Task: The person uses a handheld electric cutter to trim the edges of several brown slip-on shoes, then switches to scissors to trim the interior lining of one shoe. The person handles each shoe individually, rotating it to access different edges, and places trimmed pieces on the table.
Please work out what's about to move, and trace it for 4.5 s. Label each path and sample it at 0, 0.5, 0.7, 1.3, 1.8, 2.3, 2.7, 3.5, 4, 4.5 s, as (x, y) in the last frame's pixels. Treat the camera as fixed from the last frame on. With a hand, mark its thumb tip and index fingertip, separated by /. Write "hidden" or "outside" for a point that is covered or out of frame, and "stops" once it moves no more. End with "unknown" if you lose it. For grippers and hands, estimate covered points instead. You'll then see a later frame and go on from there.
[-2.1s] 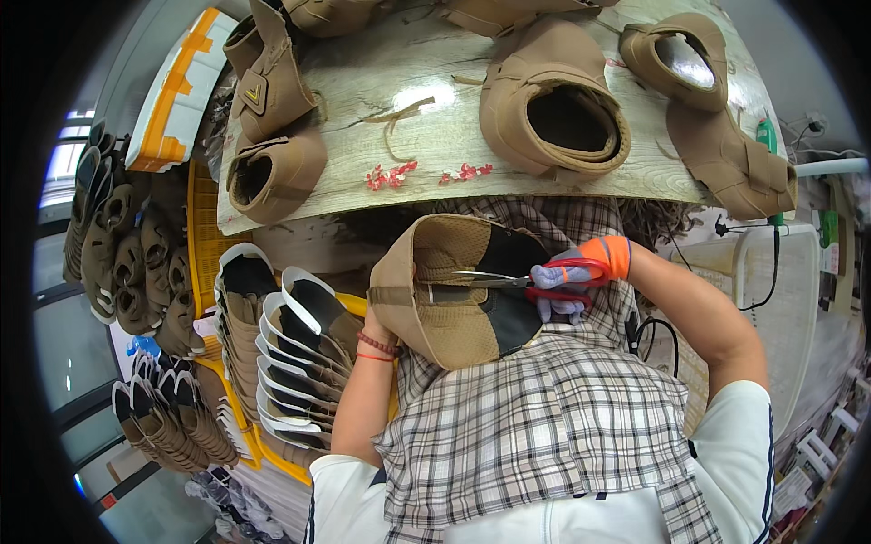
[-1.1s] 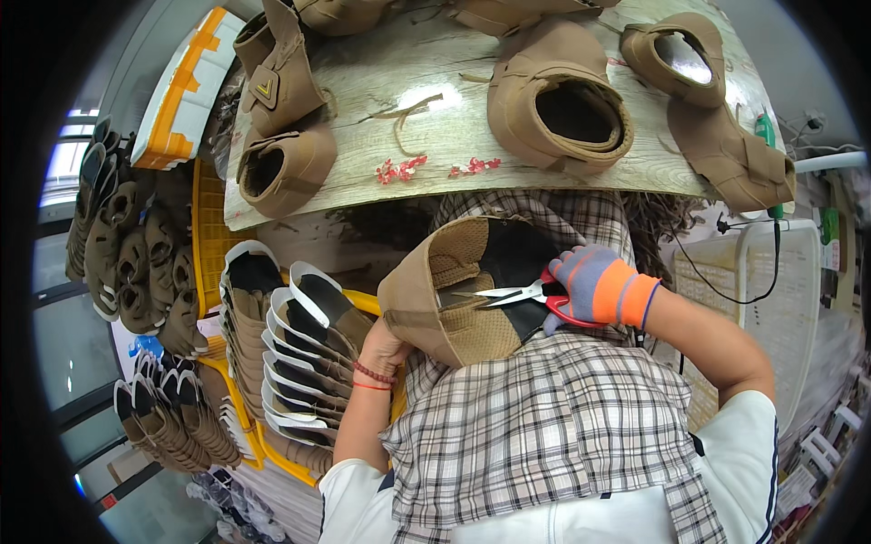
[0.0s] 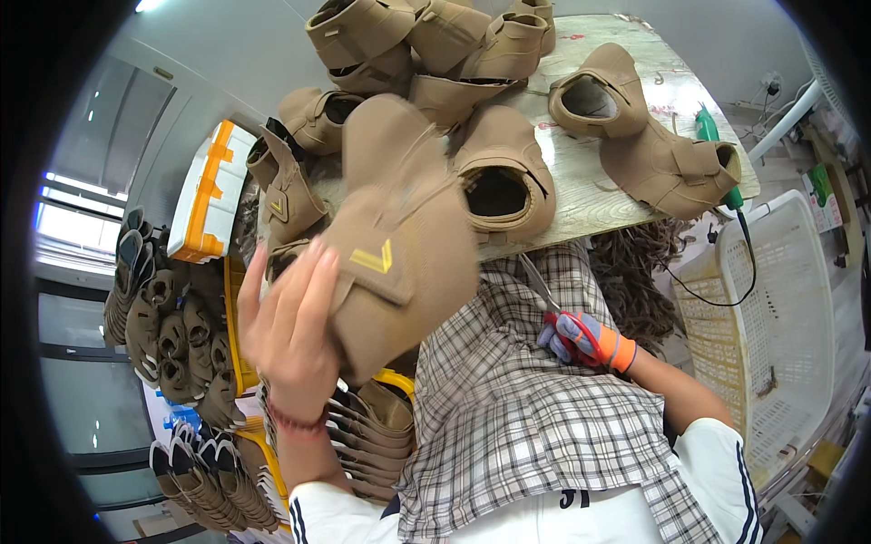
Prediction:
red-handled scissors: (558, 316) (555, 308) (554, 309) (561, 317) (518, 310) (531, 303) (524, 312) (511, 311) (514, 361) (510, 362)
brown shoe upper: (395, 245) (517, 157) stops
brown shoe upper: (286, 258) (286, 258) (286, 258) (247, 294) (434, 340) (449, 336) (451, 338) (451, 337) (449, 347) (452, 351)
brown shoe upper with yellow logo: (290, 197) (290, 197) (291, 191) (304, 153) (345, 186) stops
left hand: (330, 288)/(337, 250) (501, 153)/(513, 122) (305, 216)/(309, 182) (218, 316)/(224, 300) (401, 339)/(399, 320) (413, 344)/(419, 331) (414, 338)/(414, 333) (415, 343)/(414, 332) (419, 381)/(420, 366) (430, 388)/(421, 379)
right hand: (559, 320)/(544, 346) (558, 314)/(543, 340) (556, 315)/(541, 340) (553, 346)/(558, 334) (540, 315)/(534, 290) (549, 317)/(545, 294) (542, 319)/(545, 296) (530, 317)/(529, 297) (532, 366)/(533, 344) (525, 365)/(531, 343)

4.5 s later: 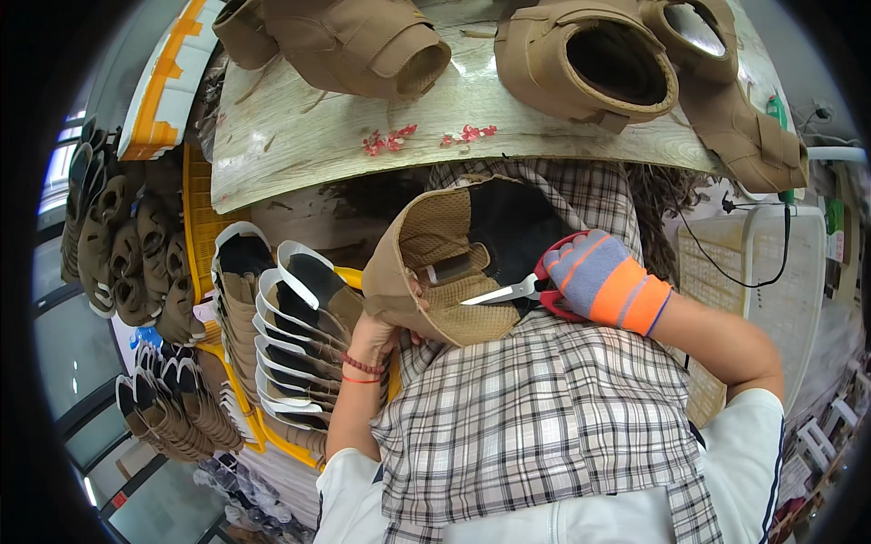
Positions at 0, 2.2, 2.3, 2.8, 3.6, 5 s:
red-handled scissors: (528, 286) (487, 277) (488, 277) (513, 257) (489, 265) (601, 244)
brown shoe upper: (460, 261) (456, 264) (456, 264) (455, 260) (451, 261) (600, 21)
left hand: (422, 303)/(411, 289) (418, 304)/(423, 284) (418, 304)/(423, 284) (386, 267)/(393, 249) (377, 254)/(387, 233) (649, 23)/(682, 6)
right hand: (547, 293)/(557, 268) (508, 291)/(520, 269) (509, 293)/(521, 271) (545, 283)/(563, 283) (484, 296)/(540, 278) (614, 240)/(588, 291)

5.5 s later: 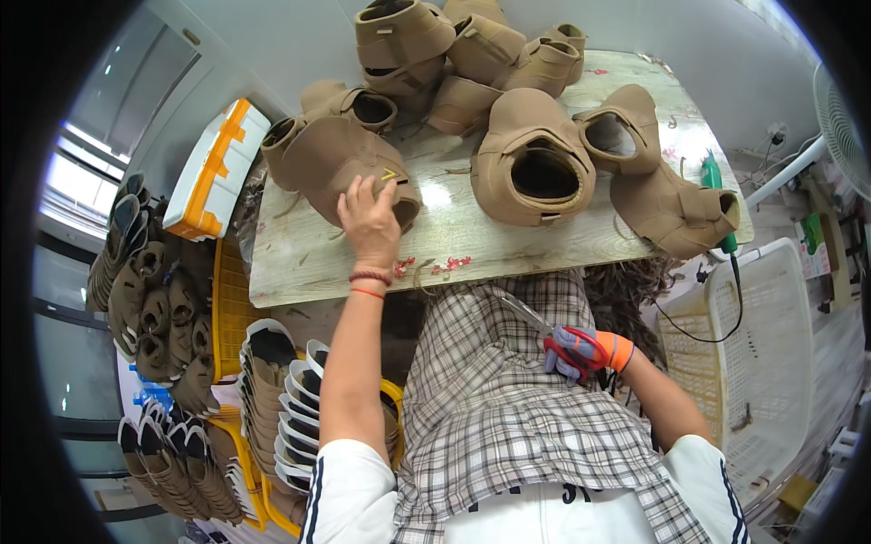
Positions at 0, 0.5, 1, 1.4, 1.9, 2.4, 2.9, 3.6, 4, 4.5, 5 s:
red-handled scissors: (551, 333) (569, 310) (496, 341) (515, 329) (520, 330) (519, 325) (504, 374) (508, 371) (510, 370) (506, 373) (502, 375)
brown shoe upper with yellow logo: (347, 171) (422, 332) (457, 362) (458, 363) (460, 366) (459, 362) (452, 370) stops
left hand: (381, 206)/(392, 182) (372, 344)/(364, 319) (406, 365)/(412, 351) (410, 366)/(413, 359) (417, 360)/(417, 347) (411, 364)/(414, 351) (418, 397)/(414, 378) (423, 400)/(411, 393) (423, 399)/(413, 389) stops
right hand: (561, 328)/(553, 372) (551, 338)/(564, 311) (517, 348)/(514, 324) (535, 338)/(532, 317) (535, 343)/(535, 322) (536, 331)/(536, 312) (522, 381)/(524, 358) (524, 376)/(525, 357) (527, 369)/(528, 354) (526, 374)/(524, 357) (521, 375)/(524, 357)

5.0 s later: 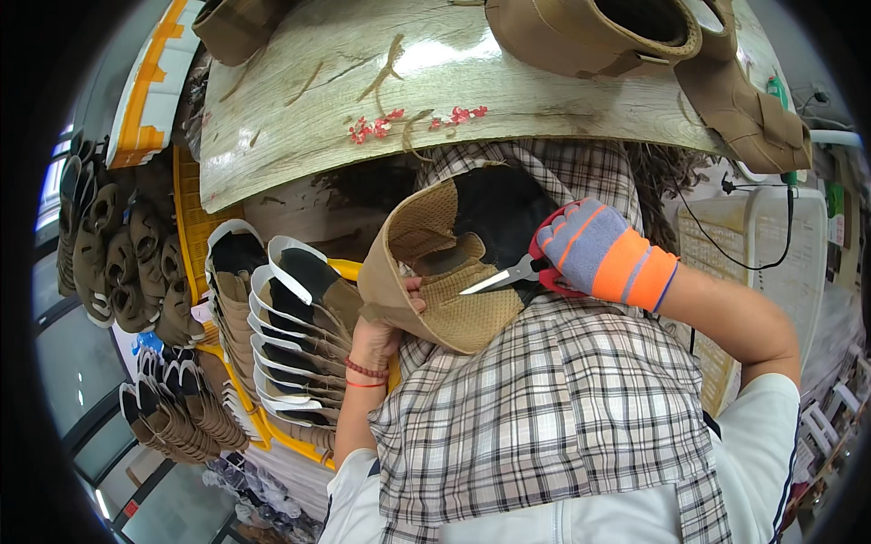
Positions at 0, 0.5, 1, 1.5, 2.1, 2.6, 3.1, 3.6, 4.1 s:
red-handled scissors: (525, 269) (480, 268) (513, 244) (482, 267) (490, 261) (468, 262) (499, 245) (466, 234) (478, 254)
left hand: (419, 305)/(415, 282) (415, 305)/(415, 284) (418, 302)/(418, 283) (417, 302)/(417, 282) (413, 300)/(414, 281) (411, 301)/(417, 281) (375, 252)/(378, 232) (375, 233)/(380, 213) (376, 239)/(384, 220)
right hand: (551, 272)/(554, 247) (504, 273)/(512, 248) (527, 275)/(537, 224) (508, 284)/(523, 257) (515, 279)/(523, 245) (499, 253)/(497, 236) (524, 260)/(547, 268) (483, 251)/(517, 265) (475, 283)/(529, 264)

